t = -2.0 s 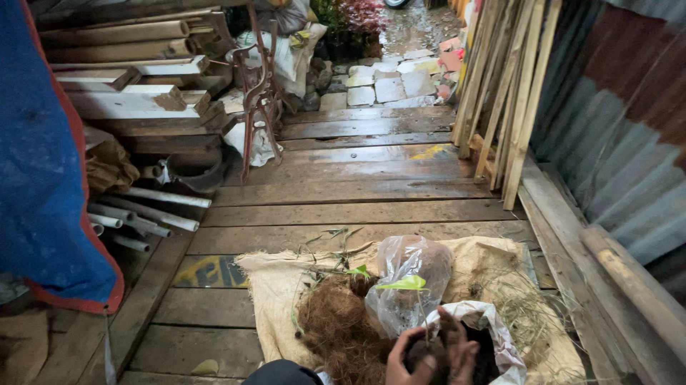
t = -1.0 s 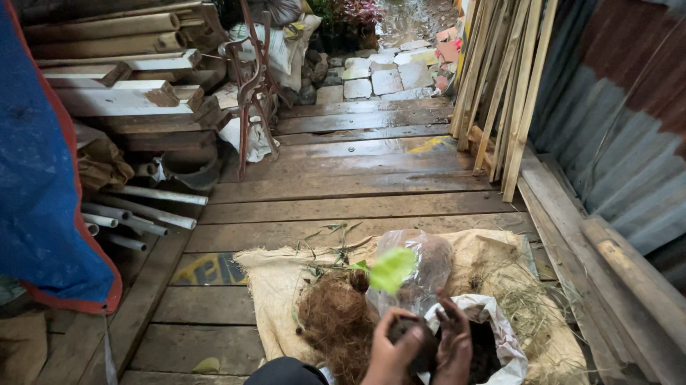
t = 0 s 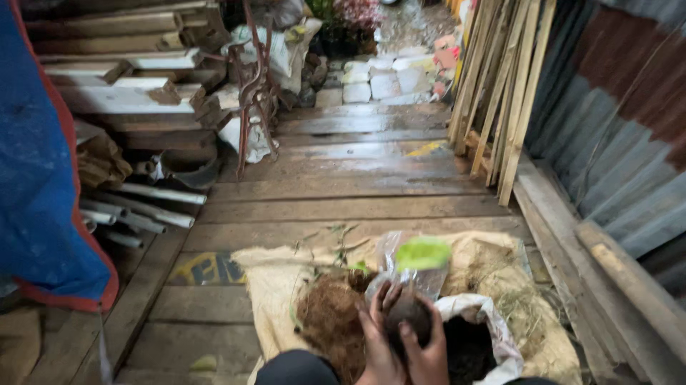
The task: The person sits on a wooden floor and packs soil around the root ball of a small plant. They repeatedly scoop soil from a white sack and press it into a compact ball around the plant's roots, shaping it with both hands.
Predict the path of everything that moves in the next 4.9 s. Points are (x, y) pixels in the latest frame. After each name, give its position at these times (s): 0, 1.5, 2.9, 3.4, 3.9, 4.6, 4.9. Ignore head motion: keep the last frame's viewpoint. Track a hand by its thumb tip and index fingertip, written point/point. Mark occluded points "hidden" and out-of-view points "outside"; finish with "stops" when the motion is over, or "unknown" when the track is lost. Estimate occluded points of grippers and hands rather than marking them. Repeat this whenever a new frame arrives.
soil ball with small green plant: (408, 321) (409, 352) (411, 354) (417, 363) (394, 358) (420, 362) (400, 362)
left hand: (355, 308)/(388, 290) (416, 341)/(406, 331) (398, 324)/(404, 323) (405, 333)/(414, 335) (369, 330)/(378, 297) (402, 333)/(391, 306) (390, 347)/(391, 336)
right hand: (404, 325)/(416, 301) (466, 374)/(447, 312) (490, 361)/(463, 313) (475, 336)/(444, 303) (416, 336)/(394, 324) (440, 339)/(417, 333) (433, 355)/(411, 329)

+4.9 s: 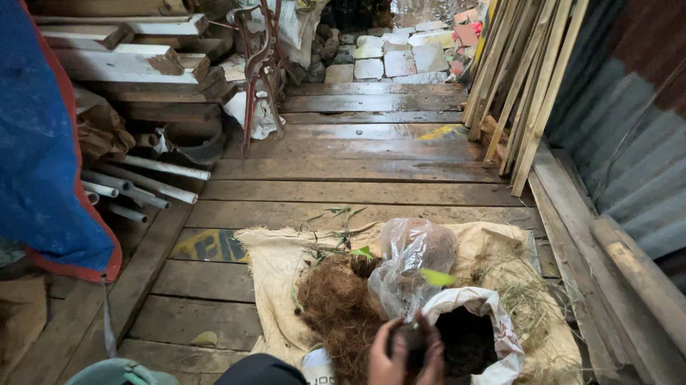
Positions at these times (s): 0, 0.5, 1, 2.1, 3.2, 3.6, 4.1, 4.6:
soil ball with small green plant: (408, 346) (383, 359) (426, 360) (408, 360) (419, 349) (422, 358) (417, 358) (427, 352)
left hand: (400, 332)/(401, 320) (356, 337)/(378, 338) (415, 334)/(416, 327) (376, 323)/(392, 304) (428, 350)/(421, 328) (373, 320)/(404, 298) (370, 327)/(398, 306) (381, 320)/(414, 293)
right hand: (443, 342)/(421, 314) (409, 347)/(399, 322) (458, 352)/(437, 330) (431, 355)/(414, 323) (475, 341)/(447, 311) (449, 348)/(435, 318) (432, 338)/(423, 329) (451, 335)/(435, 317)

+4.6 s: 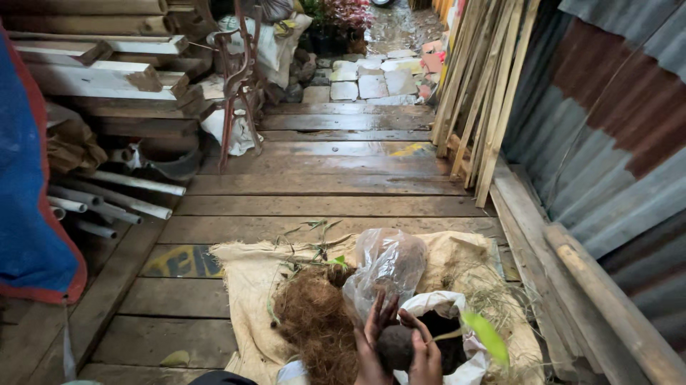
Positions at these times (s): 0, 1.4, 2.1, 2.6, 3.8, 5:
soil ball with small green plant: (396, 346) (353, 302) (366, 307) (368, 316) (367, 323) (377, 326)
left hand: (352, 317)/(383, 292) (326, 294)/(360, 285) (337, 300)/(366, 293) (345, 305)/(369, 301) (346, 312)/(365, 310) (355, 315)/(372, 310)
right hand: (417, 331)/(403, 315) (436, 287)/(418, 281) (387, 379)/(396, 371) (405, 353)/(425, 325) (403, 374)/(404, 347) (418, 341)/(427, 331)

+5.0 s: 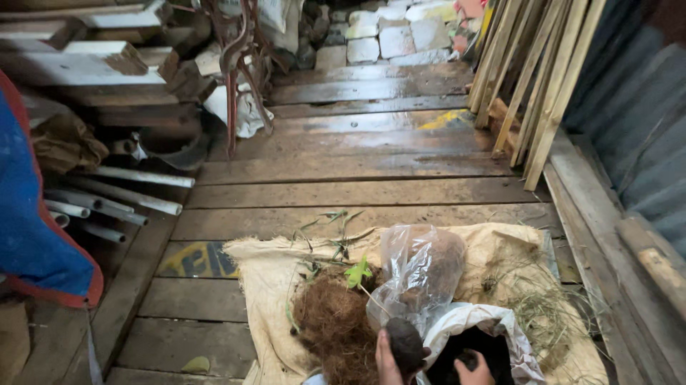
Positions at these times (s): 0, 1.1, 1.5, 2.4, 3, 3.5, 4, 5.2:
soil ball with small green plant: (404, 344) (395, 362) (396, 380) outside (401, 370) stops
handful of dark soil: (467, 360) (485, 371) (491, 374) outside (483, 379) (473, 374) hidden outside
left hand: (379, 332)/(398, 322) (370, 348)/(382, 332) (371, 364)/(385, 351) (393, 364)/(401, 353) (389, 353)/(394, 342) stops
right hand: (451, 351)/(460, 339) (489, 342)/(486, 347) (500, 344)/(490, 347) (522, 353)/(498, 373) (508, 355)/(484, 360) (483, 350)/(471, 353) (481, 348)/(470, 361) (469, 352)/(462, 359)

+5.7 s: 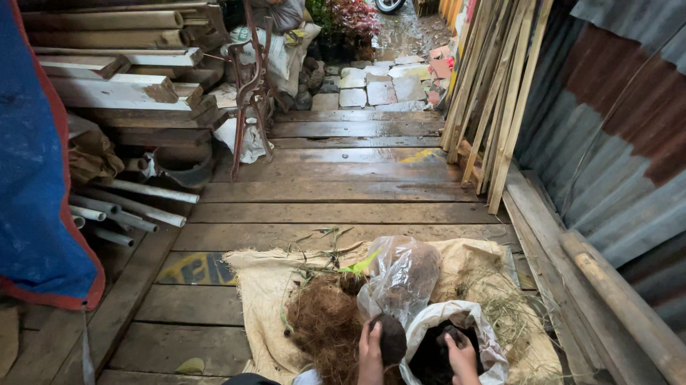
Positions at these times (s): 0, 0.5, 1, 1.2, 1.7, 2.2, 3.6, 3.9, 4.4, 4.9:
soil ball with small green plant: (388, 339) (391, 338) (391, 339) (390, 340) (385, 333) (374, 284) (376, 261) (383, 253) (406, 276) (406, 276)
handful of dark soil: (451, 338) (455, 338) (453, 336) (454, 339) (459, 337) (452, 324) (454, 281) (459, 277) (433, 278) (428, 292)
left hand: (375, 320)/(383, 315) (378, 321)/(385, 315) (377, 320)/(383, 316) (377, 320)/(383, 315) (370, 314)/(377, 308) (355, 278)/(372, 260) (345, 243)/(380, 242) (354, 240)/(372, 234) (418, 281)/(396, 252) (394, 270)/(397, 255)
right hand: (445, 324)/(449, 321) (448, 319)/(452, 316) (462, 317)/(452, 317) (465, 313)/(454, 322) (473, 307)/(463, 315) (464, 305)/(456, 305) (477, 263)/(462, 268) (504, 256)/(470, 258) (456, 265)/(426, 240) (484, 297)/(468, 239)

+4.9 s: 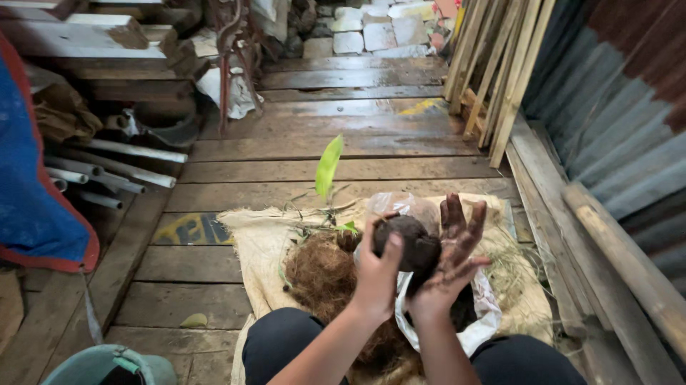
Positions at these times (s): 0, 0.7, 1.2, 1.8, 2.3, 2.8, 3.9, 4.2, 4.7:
soil ball with small green plant: (405, 244) (403, 253) (404, 258) (407, 256) (396, 259) (394, 261) (388, 263) (397, 265) (416, 256)
left hand: (393, 238)/(395, 222) (398, 243)/(399, 232) (390, 242)/(397, 229) (415, 262)/(401, 234) (389, 255)/(391, 232) (398, 262)/(389, 234) (359, 271)/(375, 232) (369, 270)/(376, 226) (394, 252)/(404, 213)
right hand: (487, 264)/(471, 203) (438, 264)/(457, 216) (457, 272)/(452, 204) (446, 269)/(443, 217) (429, 271)/(430, 213) (425, 261)/(421, 214) (407, 281)/(409, 220) (395, 287)/(407, 236) (425, 273)/(431, 227)

